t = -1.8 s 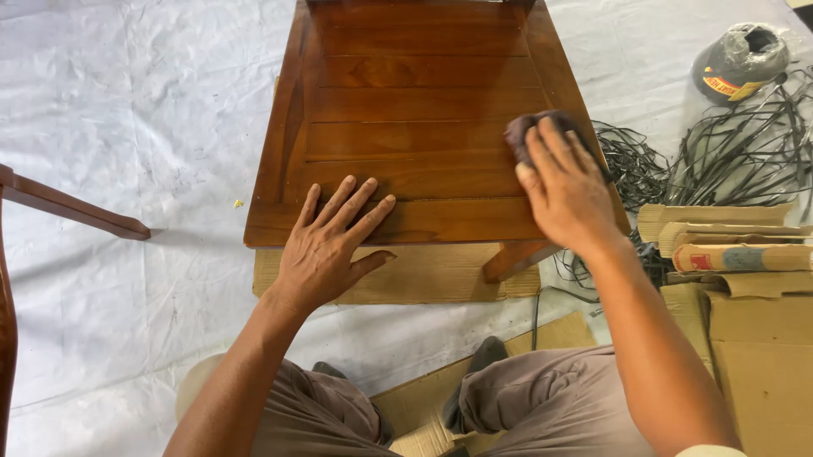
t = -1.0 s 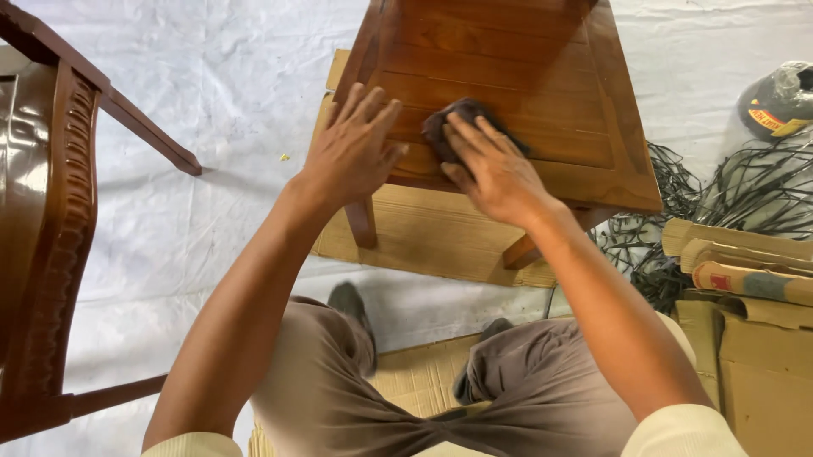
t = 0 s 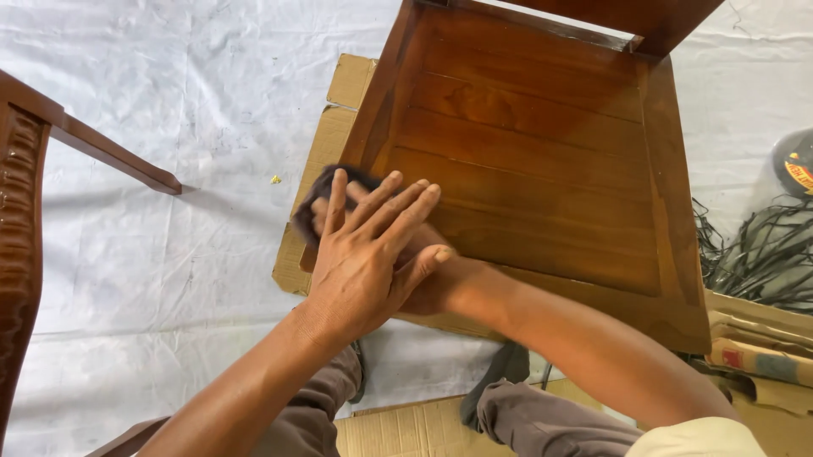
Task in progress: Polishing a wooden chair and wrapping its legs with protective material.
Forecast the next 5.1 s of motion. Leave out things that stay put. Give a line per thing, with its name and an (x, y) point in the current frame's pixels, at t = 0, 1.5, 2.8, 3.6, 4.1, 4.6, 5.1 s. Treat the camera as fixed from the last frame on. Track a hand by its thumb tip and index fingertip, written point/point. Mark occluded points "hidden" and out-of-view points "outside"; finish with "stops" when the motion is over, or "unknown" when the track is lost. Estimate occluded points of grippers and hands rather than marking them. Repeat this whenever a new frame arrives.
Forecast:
dark purple polishing cloth: (330, 203) (392, 77) (612, 224) (627, 214) (508, 278) (565, 245) (643, 230)
left hand: (445, 254)/(429, 186) (415, 216)/(410, 171) (408, 209)/(404, 168) (413, 204)/(407, 165) (419, 206)/(421, 179) (467, 320)/(492, 259) (462, 303)/(484, 252)
right hand: (339, 277)/(314, 212) (369, 122)/(367, 78) (599, 274)/(605, 226) (596, 268)/(609, 221) (493, 349)/(492, 285) (525, 300)/(547, 242) (604, 269)/(635, 224)

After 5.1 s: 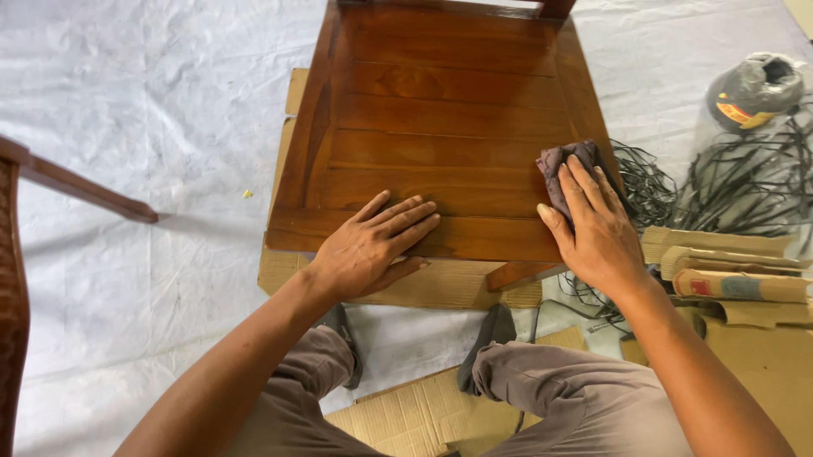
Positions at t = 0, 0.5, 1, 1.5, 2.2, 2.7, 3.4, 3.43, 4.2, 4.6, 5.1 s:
wooden chair with slatted seat: (445, 117) (445, 117) (445, 117) (445, 117) (445, 117) (445, 117) (445, 117) (445, 117) (445, 117) (445, 117) (438, 97)
dark purple polishing cloth: (569, 173) (527, 173) (438, 223) (343, 182) (501, 207) (546, 238) (434, 250) (432, 248) (418, 247) stops
left hand: (422, 264)/(434, 215) (420, 270)/(433, 217) (308, 213)/(303, 178) (272, 190)/(272, 162) (399, 241)/(403, 199) (435, 254)/(448, 210) (411, 295)/(421, 275) (411, 290)/(420, 271) (393, 277)/(400, 263) (422, 282)/(431, 268) (389, 259)/(399, 196)
right hand: (543, 213)/(563, 170) (507, 213)/(516, 173) (431, 288)/(426, 230) (311, 246)/(320, 189) (494, 258)/(490, 213) (530, 284)/(541, 244) (445, 298)/(443, 262) (437, 301)/(436, 266) (459, 292)/(473, 271) (606, 227)/(617, 219) (613, 189)/(622, 178)

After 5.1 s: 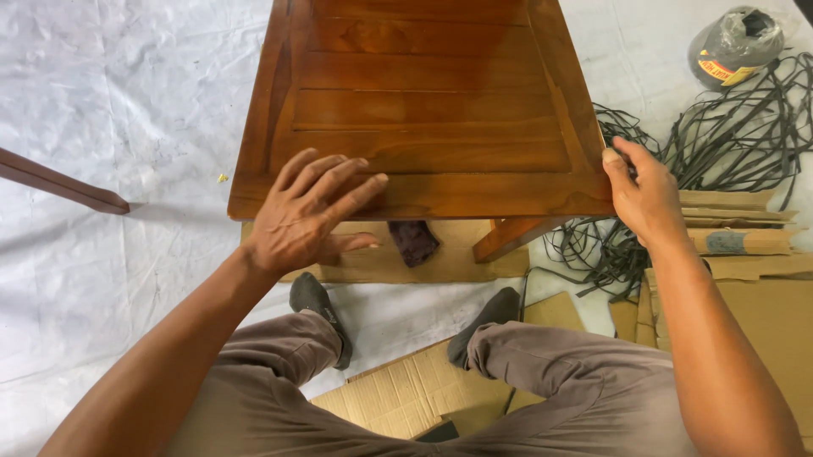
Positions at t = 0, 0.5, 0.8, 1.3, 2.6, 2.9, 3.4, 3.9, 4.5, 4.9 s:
wooden chair with slatted seat: (419, 70) (418, 78) (413, 80) (379, 69) (307, 53) stops
curled cardboard sleeve with red and grey print: (734, 241) (734, 241) (734, 241) (734, 241) (734, 241) (734, 241) (734, 241) (741, 237) (699, 229) (588, 256)
left hand: (377, 242)/(382, 175) (346, 201)/(360, 159) (329, 183)/(353, 156) (274, 114)/(291, 96) (512, 292)/(526, 283) (521, 280)/(531, 271) (484, 298)/(489, 286) (463, 306)/(461, 295) (445, 297)/(445, 285) (473, 294)/(486, 263)
right hand: (607, 154)/(616, 143) (605, 146)/(598, 143) (607, 142)/(601, 171) (559, 143)/(543, 157) (578, 231)/(585, 235) (612, 289)/(624, 290) (644, 252)/(654, 246) (669, 229)/(684, 224) (630, 227)/(628, 222) (564, 263)/(563, 254)

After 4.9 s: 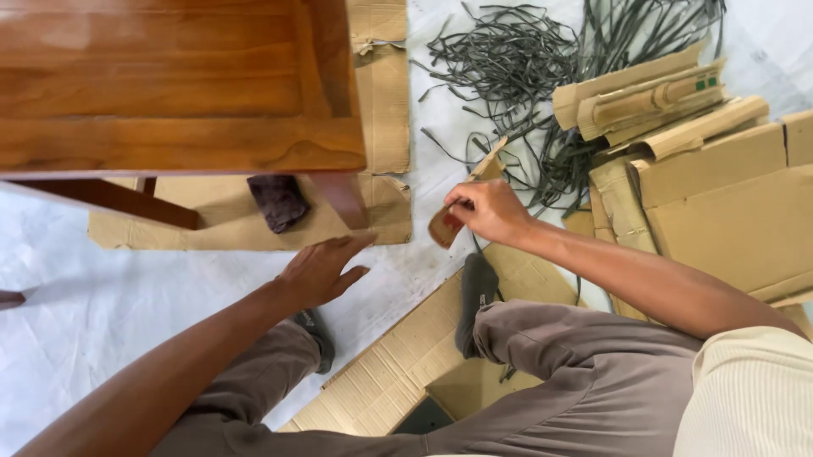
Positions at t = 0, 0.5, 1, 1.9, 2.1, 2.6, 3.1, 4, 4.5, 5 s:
curled cardboard sleeve with red and grey print: (467, 197) (357, 295) (334, 231) (327, 233) (329, 230) (328, 243) stops
tangled bunch of short black strips: (508, 61) (508, 61) (508, 61) (508, 61) (508, 61) (508, 61) (508, 61) (508, 61) (507, 84) (502, 159)
left hand: (365, 270)/(372, 235) (363, 298)/(362, 259) (328, 233)/(319, 218) (322, 230)/(306, 220) (323, 243)/(304, 234) (356, 291)/(348, 279) (382, 294)/(378, 282) (350, 370)/(345, 355) unknown
right hand: (451, 210)/(448, 201) (349, 277)/(343, 270) (375, 204)/(373, 189) (339, 230)/(350, 199) (340, 238)/(352, 199) (407, 239)/(411, 222) (487, 201)/(489, 186) (449, 75)/(469, 38) (475, 65)/(491, 42) (481, 143)/(499, 121)

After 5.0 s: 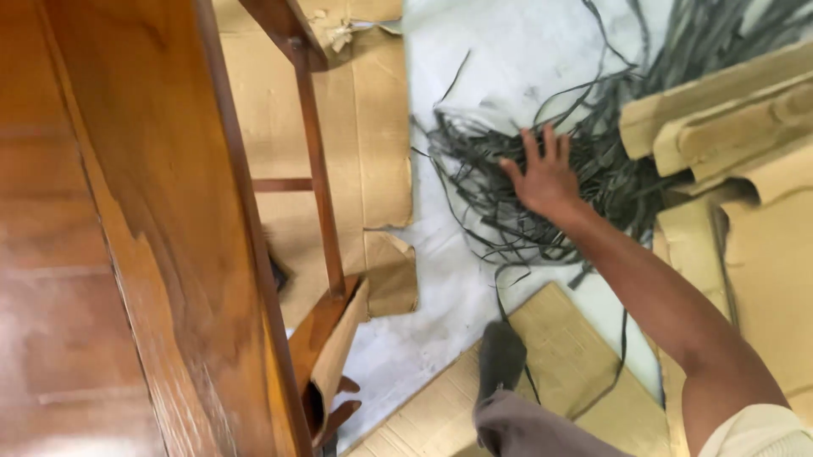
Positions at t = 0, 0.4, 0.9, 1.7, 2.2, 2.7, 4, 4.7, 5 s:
curled cardboard sleeve with red and grey print: (338, 355) (338, 355) (338, 355) (338, 355) (338, 355) (267, 351) (359, 316) (342, 352) (338, 357)
tangled bunch of short black strips: (533, 180) (557, 309) outside stops
single black tying strip: hidden hidden hidden (502, 234) (508, 330) (343, 421) (366, 357) (287, 434) (265, 427)
right hand: (505, 159)/(528, 125) (527, 226)/(533, 195) (480, 250)/(477, 228) (495, 246)/(502, 237) (490, 307)/(494, 292) (372, 451)/(383, 429) (374, 364)/(373, 348) outside/(289, 410) outside/(291, 401)

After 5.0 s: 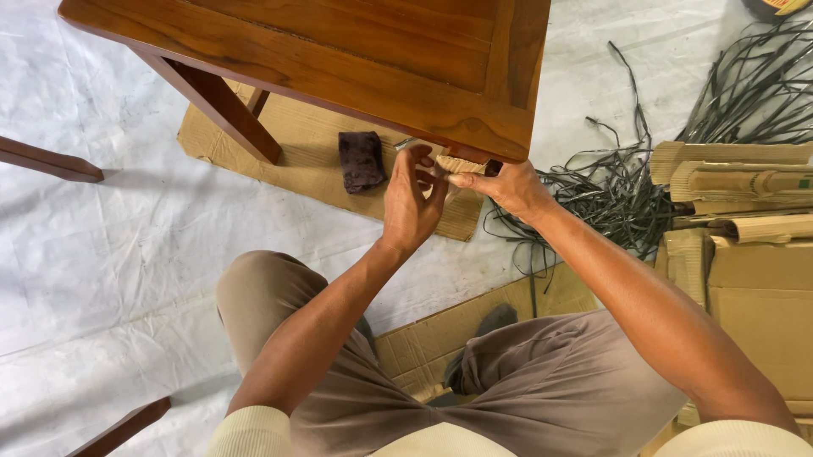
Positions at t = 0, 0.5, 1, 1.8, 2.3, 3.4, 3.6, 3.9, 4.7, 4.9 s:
single black tying strip: (434, 163) (440, 177) (441, 170) (456, 189) (461, 179) (471, 183) stops
left hand: (446, 178)/(428, 148) (445, 185)/(434, 135) (441, 179)/(424, 153) (457, 190)/(457, 193) (459, 181)/(457, 185) (465, 186)/(467, 190) stops
right hand: (454, 181)/(457, 152) (456, 185)/(457, 154) (453, 180)/(460, 154) (450, 172)/(458, 161) (486, 170)/(481, 171) (483, 203)/(487, 194) (473, 200)/(484, 182) (474, 192)/(484, 184) (485, 194)/(493, 195) (486, 192)/(495, 191)

